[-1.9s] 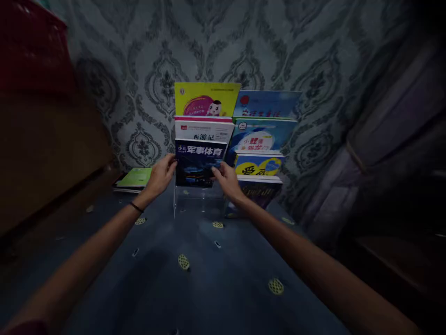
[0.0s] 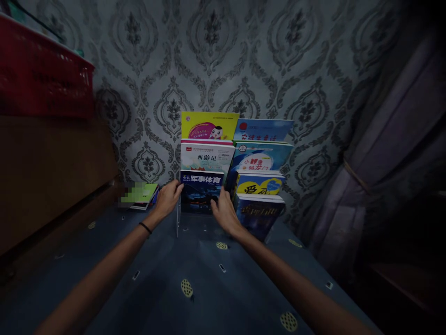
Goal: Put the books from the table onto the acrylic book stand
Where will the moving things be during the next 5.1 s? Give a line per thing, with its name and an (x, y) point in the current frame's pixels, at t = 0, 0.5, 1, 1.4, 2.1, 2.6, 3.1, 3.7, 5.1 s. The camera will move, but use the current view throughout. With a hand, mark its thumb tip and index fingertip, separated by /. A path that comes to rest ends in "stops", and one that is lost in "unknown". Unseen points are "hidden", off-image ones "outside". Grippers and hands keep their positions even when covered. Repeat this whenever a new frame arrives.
green book with a boy playing guitar on the cover: (141, 193) (141, 193) (141, 193) (141, 193) (141, 193) (140, 194) (142, 194) (143, 263) (142, 272)
left hand: (181, 186)/(180, 192) (182, 184)/(180, 191) (182, 189)/(179, 194) (183, 198)/(179, 201) unknown
right hand: (212, 199)/(217, 184) (211, 200)/(218, 182) (210, 203)/(217, 185) (209, 211)/(217, 192) (200, 242)/(205, 219) (183, 281)/(177, 261) (184, 279)/(176, 265) (183, 279)/(175, 269) unknown

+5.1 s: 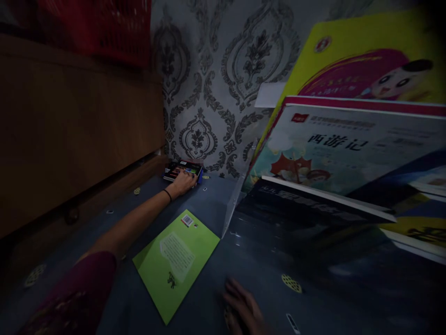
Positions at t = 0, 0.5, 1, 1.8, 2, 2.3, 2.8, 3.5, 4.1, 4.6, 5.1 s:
green book with a boy playing guitar on the cover: (176, 260) (176, 260) (176, 260) (179, 255) (184, 294) (186, 309) (186, 308) (182, 298) (186, 302) (186, 300) (185, 312)
left hand: (193, 181)/(196, 177) (190, 188)/(196, 182) (183, 191)/(195, 184) (177, 241)/(183, 227) (181, 266)/(187, 252) (182, 279)/(189, 267) (181, 276)/(186, 259) outside outside outside/(172, 315) (172, 306)/(171, 273)

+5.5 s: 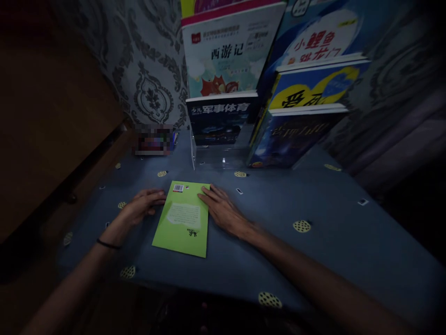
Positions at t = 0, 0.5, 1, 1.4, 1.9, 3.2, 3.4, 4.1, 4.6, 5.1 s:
green book with a boy playing guitar on the cover: (183, 217) (180, 208) (187, 221) (184, 220) (184, 222) (182, 217) stops
left hand: (167, 193)/(164, 191) (177, 188)/(176, 184) (167, 237)/(183, 232) (170, 217)/(176, 202) (186, 194)/(193, 185) (184, 250)/(200, 241) (183, 248)/(196, 237) (173, 227)/(179, 211) (164, 237)/(171, 219) (170, 244)/(173, 224)
right hand: (207, 206)/(196, 196) (207, 203)/(196, 189) (214, 188)/(204, 188) (189, 227)/(181, 224) (189, 228)/(181, 224) (168, 218)/(159, 215) (159, 207)/(154, 201) (190, 198)/(183, 188) (199, 204)/(192, 192) (208, 259)/(191, 246)

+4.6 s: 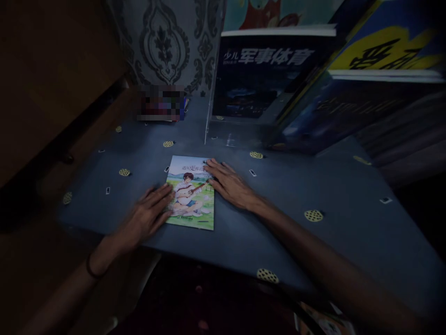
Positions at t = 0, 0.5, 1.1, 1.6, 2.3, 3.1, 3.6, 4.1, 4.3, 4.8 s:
green book with a boy playing guitar on the cover: (189, 191) (190, 191) (183, 185) (181, 180) (184, 180) (182, 179) (181, 181) (176, 182) (172, 181) (171, 180)
left hand: (169, 209)/(177, 192) (175, 217)/(180, 198) (178, 188)/(179, 178) (209, 182)/(203, 178) (209, 177)/(206, 173) (208, 180)/(205, 174) (199, 182)/(203, 174) (166, 193)/(169, 178) (172, 208)/(174, 187) (181, 215)/(182, 197)
right hand: (208, 181)/(201, 168) (215, 236)/(197, 221) (184, 250)/(167, 234) (233, 187)/(222, 186) (237, 175)/(227, 158) (233, 178)/(224, 160) (226, 184)/(214, 169) (210, 185)/(206, 172) (200, 177)/(199, 163) (197, 172)/(193, 159)

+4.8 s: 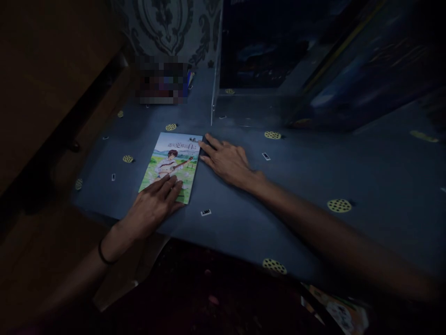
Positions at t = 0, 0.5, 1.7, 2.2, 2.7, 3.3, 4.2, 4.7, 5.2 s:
green book with a boy playing guitar on the cover: (172, 167) (172, 165) (171, 167) (170, 170) (174, 171) (182, 158) (268, 16) outside outside
left hand: (183, 202)/(184, 183) (178, 193)/(182, 183) (158, 186)/(164, 177) (157, 154)/(156, 143) unknown
right hand: (200, 156)/(197, 143) (201, 183)/(188, 176) (197, 214)/(176, 208) (182, 188)/(180, 165) (183, 185)/(189, 159) (206, 145)/(198, 145) outside/(309, 3) outside outside

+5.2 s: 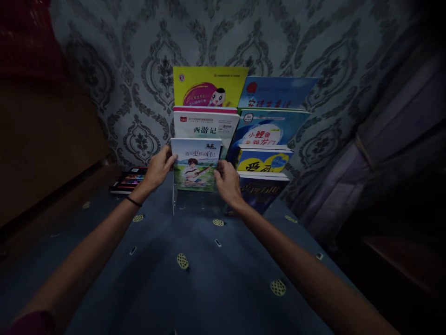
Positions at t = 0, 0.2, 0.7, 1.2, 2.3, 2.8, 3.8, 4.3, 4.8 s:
green book with a boy playing guitar on the cover: (195, 165) (196, 170) (196, 170) (197, 171) (197, 171) (197, 171) (196, 172) stops
right hand: (215, 171)/(213, 168) (215, 175)/(214, 167) (214, 176)/(213, 165) (216, 177)/(212, 175) (216, 178)/(214, 177) (215, 178)/(214, 177) (209, 188)/(212, 171) (191, 234)/(190, 211) (184, 259)/(176, 238)

